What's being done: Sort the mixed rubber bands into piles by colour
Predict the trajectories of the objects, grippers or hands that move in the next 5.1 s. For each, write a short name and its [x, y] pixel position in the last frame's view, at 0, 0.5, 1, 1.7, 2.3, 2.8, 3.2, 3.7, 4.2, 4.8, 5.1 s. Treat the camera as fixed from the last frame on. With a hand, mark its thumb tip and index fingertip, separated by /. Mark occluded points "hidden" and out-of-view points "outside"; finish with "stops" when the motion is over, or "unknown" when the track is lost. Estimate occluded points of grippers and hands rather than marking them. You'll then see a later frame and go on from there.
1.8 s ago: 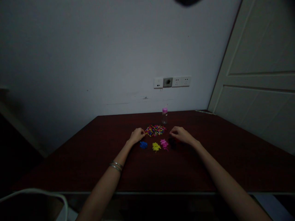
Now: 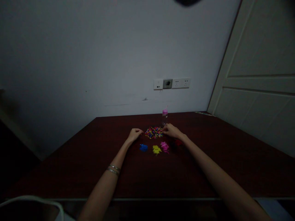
yellow rubber band: hidden hidden [162, 128] [161, 127] [157, 129] [157, 129] [160, 135] [157, 145] [157, 147] hidden hidden
left hand: [142, 132]/[143, 133] [142, 133]/[144, 133] [142, 133]/[144, 134] [148, 130]/[149, 130] [156, 130]/[156, 131] [154, 132]/[155, 132] [151, 132]/[152, 132] [147, 130]/[148, 130] [148, 130]/[148, 130] [146, 133]/[147, 133] [143, 135]/[144, 135]
right hand: [163, 132]/[162, 132] [163, 132]/[163, 132] [164, 129]/[163, 130] [164, 126]/[163, 127] [160, 129]/[159, 130] [161, 128]/[160, 129] [162, 134]/[162, 135] [159, 145]/[157, 146] [159, 143]/[158, 145] [176, 127]/[174, 127] [178, 129]/[176, 129]

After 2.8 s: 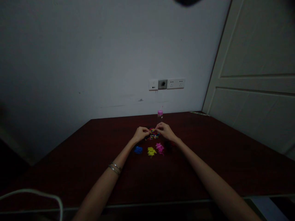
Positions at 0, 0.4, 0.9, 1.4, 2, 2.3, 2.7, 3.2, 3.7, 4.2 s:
yellow rubber band: [153, 130] [155, 136] [152, 147] [152, 148] hidden hidden hidden hidden hidden hidden
yellow rubber band: hidden hidden hidden hidden hidden hidden [141, 137] [141, 134] [149, 147] [152, 147]
left hand: [149, 133]/[150, 134] [146, 134]/[147, 133] [142, 131]/[143, 131] [143, 132]/[143, 132] [142, 135]/[143, 134] [139, 137]/[139, 137] [140, 137]/[141, 137] [139, 134]/[140, 135] [149, 147]/[150, 147] [149, 144]/[151, 143]
right hand: [156, 129]/[155, 130] [157, 135]/[157, 136] [154, 146]/[152, 148] [154, 145]/[153, 146] [171, 127]/[170, 128] [173, 129]/[171, 130] [172, 130]/[171, 130] [172, 130]/[171, 131] [172, 131]/[171, 131] [169, 130]/[168, 130]

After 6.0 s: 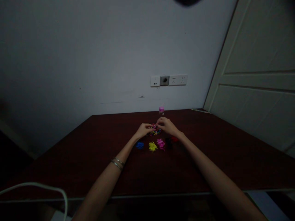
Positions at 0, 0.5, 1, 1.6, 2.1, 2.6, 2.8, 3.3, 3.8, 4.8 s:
red rubber band: [155, 126] [155, 127] [160, 125] [175, 136] [175, 138] hidden hidden hidden hidden hidden
left hand: [155, 130]/[155, 128] [155, 129]/[155, 129] [151, 129]/[150, 129] [147, 128]/[147, 128] [144, 129]/[145, 129] [141, 132]/[141, 131] [141, 132]/[142, 132] [141, 132]/[142, 132] [141, 131]/[142, 131] [148, 126]/[148, 127]
right hand: [157, 125]/[157, 126] [156, 126]/[157, 127] [162, 126]/[161, 127] [177, 136]/[176, 136] [178, 138]/[177, 137] [172, 127]/[170, 128] [173, 131]/[170, 131] [173, 132]/[171, 131] [173, 132]/[171, 132] [156, 129]/[151, 124]

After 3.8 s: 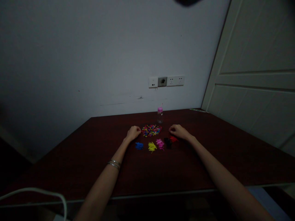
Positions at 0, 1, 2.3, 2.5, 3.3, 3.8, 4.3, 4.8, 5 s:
red rubber band: hidden [148, 125] [153, 128] [153, 131] [173, 134] [173, 138] hidden hidden hidden
left hand: [140, 132]/[141, 132] [147, 127]/[146, 128] [150, 132]/[150, 133] [150, 133]/[151, 134] [150, 131]/[150, 131] [148, 131]/[148, 132] [152, 129]/[151, 129] stops
right hand: [172, 132]/[169, 132] [154, 129]/[150, 124] [156, 130]/[154, 128] [155, 131]/[153, 131] [175, 134]/[175, 134] [176, 136]/[174, 135] stops

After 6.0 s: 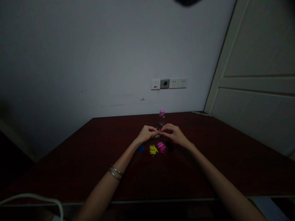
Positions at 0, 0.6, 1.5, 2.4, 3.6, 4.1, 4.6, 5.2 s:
red rubber band: [159, 132] [160, 133] [177, 139] [175, 141] hidden hidden hidden hidden
pink rubber band: hidden hidden hidden [141, 133] [157, 143] [160, 143] [161, 144] hidden
left hand: [159, 133]/[158, 133] [160, 134]/[159, 135] [147, 130]/[148, 131] [139, 134]/[140, 132] [157, 144]/[158, 145] [159, 144]/[161, 143] [143, 131]/[144, 130] [142, 132]/[143, 131]
right hand: [161, 134]/[161, 133] [161, 135]/[160, 135] [178, 138]/[179, 139] [179, 136]/[177, 137] [178, 137]/[177, 137] [178, 137]/[177, 138] [169, 128]/[168, 129] [163, 129]/[164, 130]

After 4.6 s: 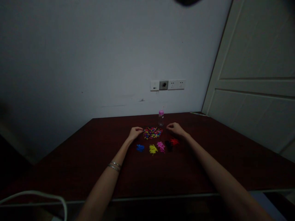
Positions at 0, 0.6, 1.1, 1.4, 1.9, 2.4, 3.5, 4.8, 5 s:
red rubber band: hidden [162, 129] [169, 131] [176, 138] [175, 141] hidden hidden hidden hidden
right hand: [168, 128]/[167, 129] [163, 129]/[163, 130] [170, 132]/[171, 133] [177, 138]/[178, 139] [178, 135]/[178, 136] stops

